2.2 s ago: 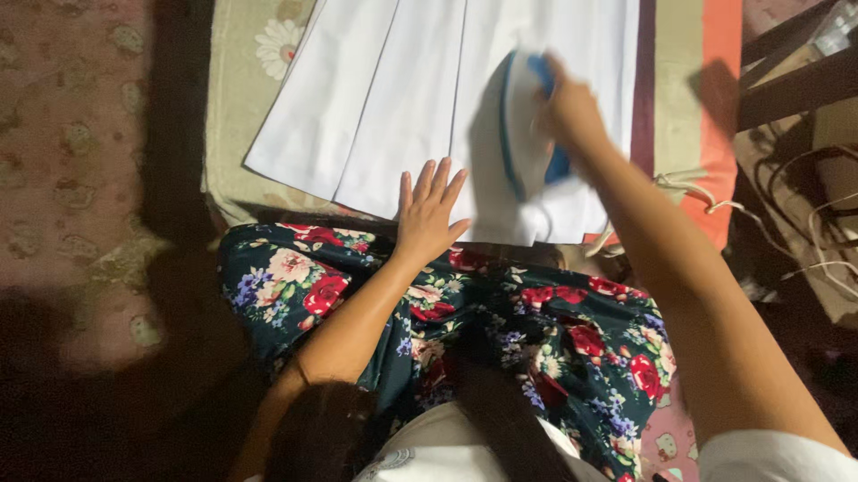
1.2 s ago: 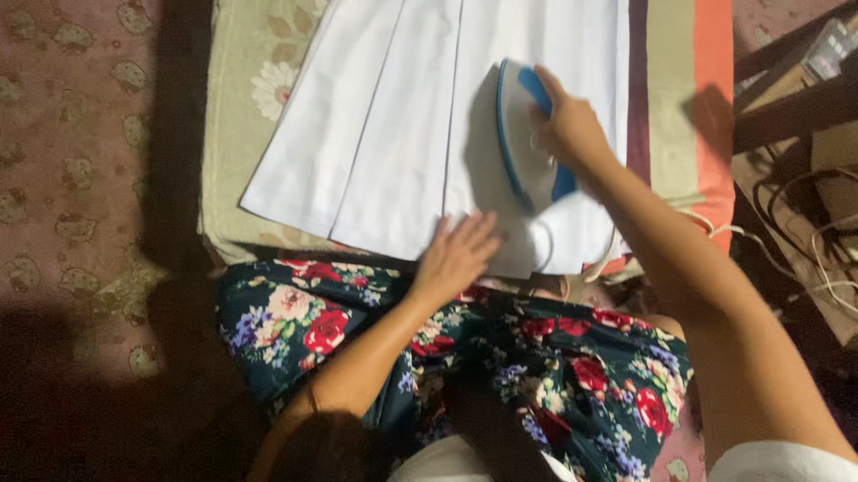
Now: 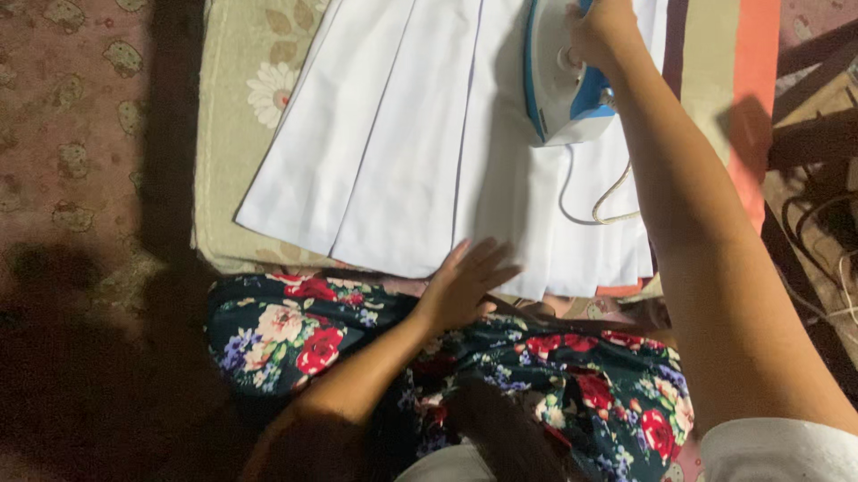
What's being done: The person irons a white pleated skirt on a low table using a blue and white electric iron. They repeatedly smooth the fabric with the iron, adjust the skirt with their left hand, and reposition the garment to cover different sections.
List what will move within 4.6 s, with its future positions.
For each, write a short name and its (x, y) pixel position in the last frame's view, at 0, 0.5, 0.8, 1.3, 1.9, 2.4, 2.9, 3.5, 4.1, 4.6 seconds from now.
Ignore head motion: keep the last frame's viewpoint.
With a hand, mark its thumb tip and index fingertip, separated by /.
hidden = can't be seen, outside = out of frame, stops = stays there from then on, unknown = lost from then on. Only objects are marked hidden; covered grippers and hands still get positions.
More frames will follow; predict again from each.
blue and white electric iron: (566, 67) (591, 88) (687, 131) (587, 196) (565, 134) (617, 224) (558, 120) (608, 169) (545, 256) (638, 161)
left hand: (498, 298)/(519, 261) (497, 291)/(502, 272) (486, 296)/(479, 285) (492, 258)/(488, 258) (503, 265)/(491, 261) (499, 267)/(494, 273) (504, 274)/(492, 267) (477, 278)/(446, 268) (407, 258)/(393, 248) (437, 103)/(415, 60)
right hand: (567, 14)/(590, 12) (601, 48)/(629, 32) (703, 94)/(706, 97) (587, 159)/(592, 117) (571, 83)/(581, 49) (617, 189)/(627, 148) (561, 73)/(573, 39) (601, 146)/(611, 94) (526, 252)/(521, 210) (646, 139)/(647, 99)

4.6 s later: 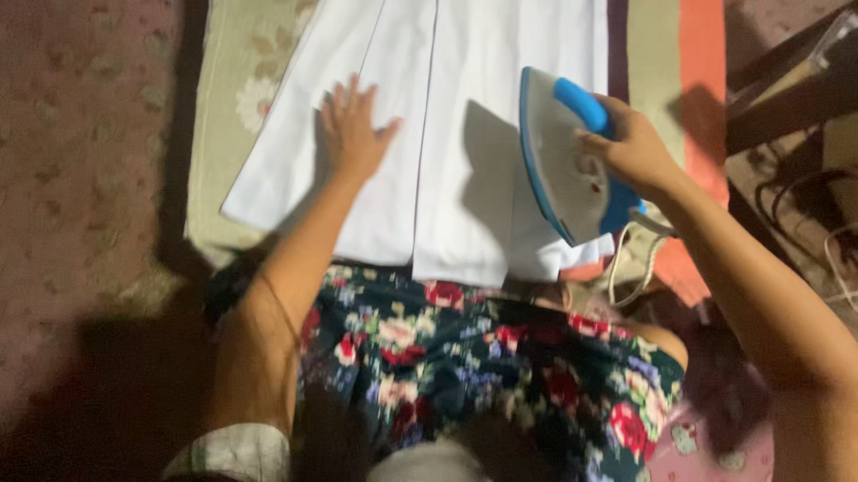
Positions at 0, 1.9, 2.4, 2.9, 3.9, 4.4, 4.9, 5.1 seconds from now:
blue and white electric iron: (574, 158) outside outside outside outside outside outside outside
white pleated skirt: (436, 141) hidden hidden (482, 128) (488, 125) (485, 118) (486, 108) (488, 96)
right hand: (575, 136)/(577, 99) outside outside outside outside outside outside outside

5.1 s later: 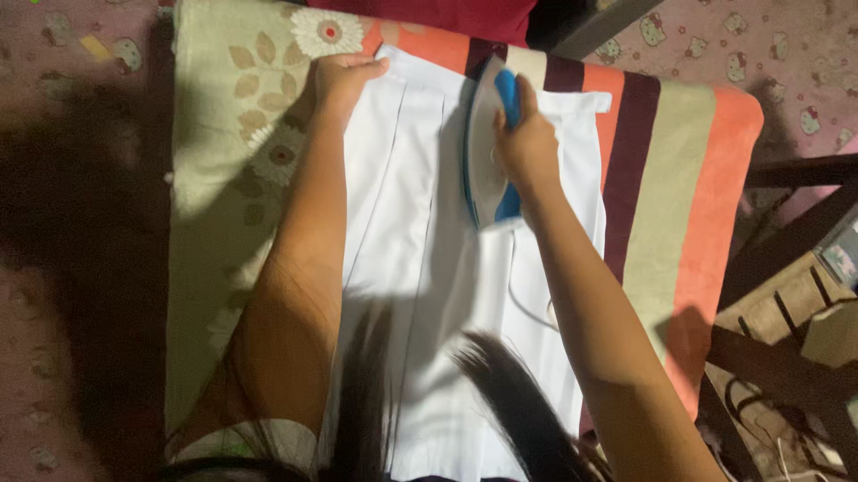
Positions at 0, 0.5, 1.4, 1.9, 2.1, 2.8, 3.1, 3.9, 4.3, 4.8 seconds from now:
blue and white electric iron: (493, 145) (476, 150) (479, 166) (471, 180) (455, 176) (449, 184) (522, 267) (619, 258) (561, 209) (566, 199)
white pleated skirt: (456, 261) (451, 285) (451, 285) (451, 285) (451, 285) (451, 285) (451, 285) (451, 285) (443, 277) (441, 265)
left hand: (383, 61)/(375, 57) (421, 105)/(416, 57) (420, 105)/(419, 56) (407, 288)/(390, 246) (411, 321)/(395, 280) (407, 318)/(392, 277) (410, 293)/(397, 260) (505, 155)/(504, 136) (515, 126)/(525, 105) (535, 110)/(528, 99)
right hand: (499, 118)/(521, 82) (481, 117)/(504, 75) (483, 134)/(505, 98) (460, 147)/(474, 110) (444, 143)/(461, 110) (435, 155)/(452, 121) (528, 230)/(538, 212) (633, 230)/(653, 205) (564, 187)/(588, 161) (566, 177)/(592, 152)

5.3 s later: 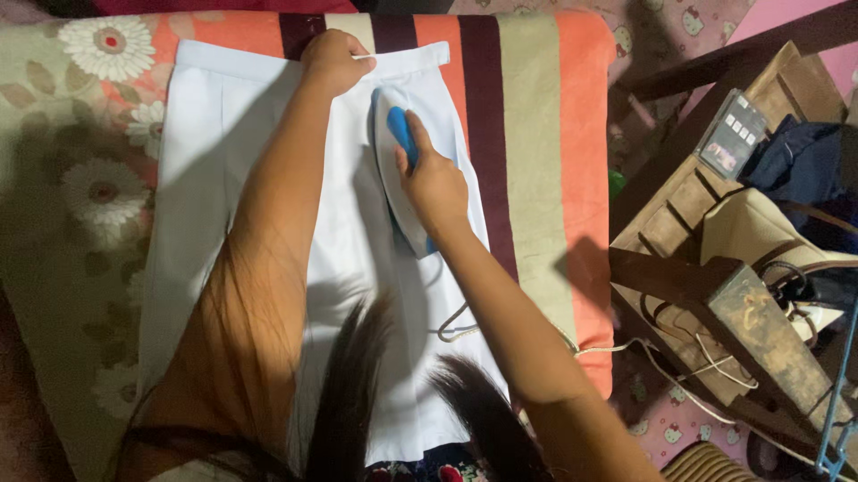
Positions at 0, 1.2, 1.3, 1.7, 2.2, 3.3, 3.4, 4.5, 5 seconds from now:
blue and white electric iron: (406, 167) (413, 172) (417, 180) (355, 163) (343, 144) (381, 276) (370, 280) (336, 306) (340, 267)
white pleated skirt: (335, 261) (336, 271) (334, 277) (334, 277) (334, 277) (343, 280) (341, 282) (337, 265) (339, 258)
left hand: (374, 63)/(365, 58) (368, 66)/(353, 50) (345, 74)/(323, 31) (307, 202)/(271, 152) (301, 200)/(262, 151) (328, 297)/(321, 305) (327, 303)/(321, 309) (342, 368)/(340, 357) (355, 396)/(348, 398)
right hand: (401, 147)/(419, 109) (420, 137)/(448, 108) (430, 142)/(455, 112) (348, 126)/(363, 81) (335, 105)/(352, 61) (368, 253)/(381, 208) (361, 260)/(372, 216) (326, 292)/(334, 250) (331, 244)/(341, 204)

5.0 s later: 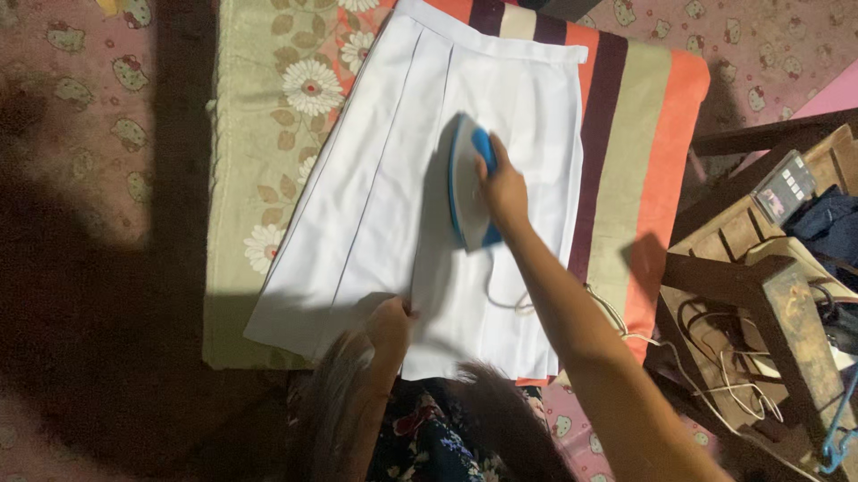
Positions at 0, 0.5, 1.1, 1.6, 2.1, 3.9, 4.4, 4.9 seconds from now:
blue and white electric iron: (473, 182) (458, 213) (458, 251) (514, 106) (510, 209) (578, 213) (500, 157) (491, 248)
left hand: (414, 315)/(405, 316) (420, 336)/(408, 336) (425, 344)/(408, 345) (425, 386)/(410, 390) (423, 380)/(417, 380) unknown
right hand: (479, 159)/(495, 134) (462, 192)/(478, 164) (454, 241)/(465, 212) (508, 95)/(519, 66) (494, 210)/(505, 180) (574, 220)/(591, 212) (475, 166)/(483, 146) (475, 255)/(480, 229)

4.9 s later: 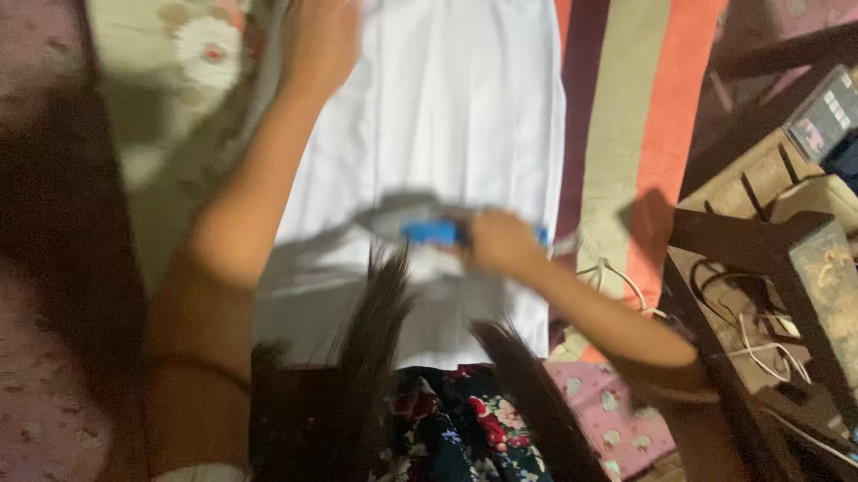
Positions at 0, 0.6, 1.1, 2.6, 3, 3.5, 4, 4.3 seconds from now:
blue and white electric iron: (453, 233) (409, 239) (350, 235) (342, 131) (313, 229) (284, 314) (281, 321) (321, 261)
white pleated skirt: (409, 174) (409, 174) (413, 191) (369, 203) (345, 216) (303, 246) stops
left hand: (320, 37)/outside (253, 313)/(211, 307) (240, 311)/(234, 312) (257, 320)/(262, 315) (255, 320)/(260, 316) (239, 334)/(242, 329) (244, 336)/(254, 326) (279, 299)/(276, 296)
right hand: (433, 245)/(440, 209) (387, 252)/(403, 214) (341, 240)/(362, 209) (309, 103)/(330, 85) (290, 226)/(300, 186) (252, 337)/(259, 294) (260, 345)/(262, 304) (310, 252)/(323, 232)

